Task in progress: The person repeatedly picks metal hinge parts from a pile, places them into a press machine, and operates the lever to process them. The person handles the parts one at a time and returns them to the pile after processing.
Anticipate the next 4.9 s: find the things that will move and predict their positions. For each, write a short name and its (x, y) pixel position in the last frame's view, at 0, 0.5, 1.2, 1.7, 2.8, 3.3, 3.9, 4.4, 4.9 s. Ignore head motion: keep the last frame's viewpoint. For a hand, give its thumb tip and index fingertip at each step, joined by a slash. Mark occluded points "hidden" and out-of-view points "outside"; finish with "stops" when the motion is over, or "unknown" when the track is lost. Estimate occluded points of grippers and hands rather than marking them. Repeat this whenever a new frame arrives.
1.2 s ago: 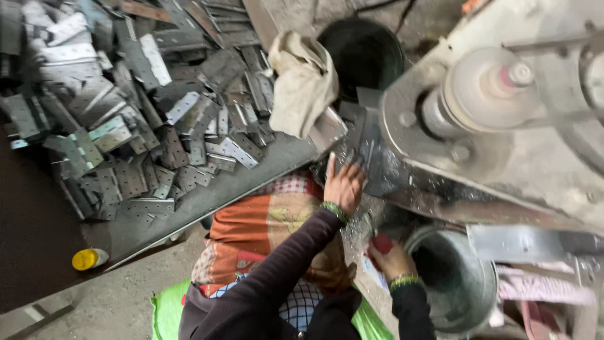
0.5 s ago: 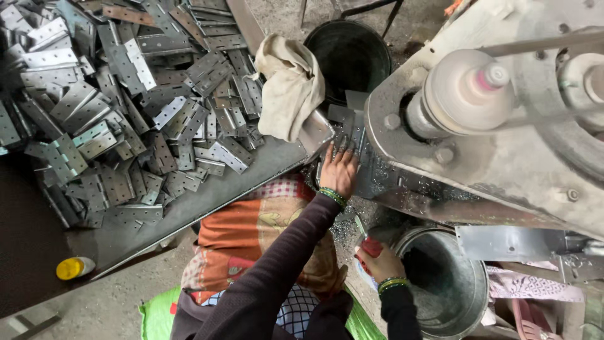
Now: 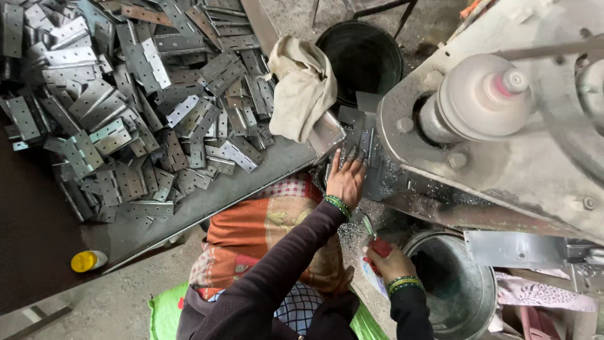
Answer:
dark steel hinge: (364, 153) (366, 145) (367, 134) hidden hidden hidden hidden hidden hidden
shiny steel hinge: (239, 154) (239, 154) (239, 154) (236, 152) (363, 181) (369, 169) (367, 166) (369, 171) (370, 174)
left hand: (356, 178)/(364, 160) (357, 178)/(363, 159) (373, 166)/(371, 145) (277, 171)/(278, 158) (372, 212)/(375, 186) (377, 185)/(366, 156) (370, 187)/(364, 155) (363, 194)/(362, 168) (369, 202)/(359, 173)
right hand: (368, 253)/(381, 255) (365, 251)/(370, 253) (364, 249)/(371, 253) (364, 246)/(372, 251) (361, 250)/(366, 255) (366, 248)/(382, 247) (359, 250)/(371, 247) (367, 248)/(381, 249) (370, 243)/(395, 243)

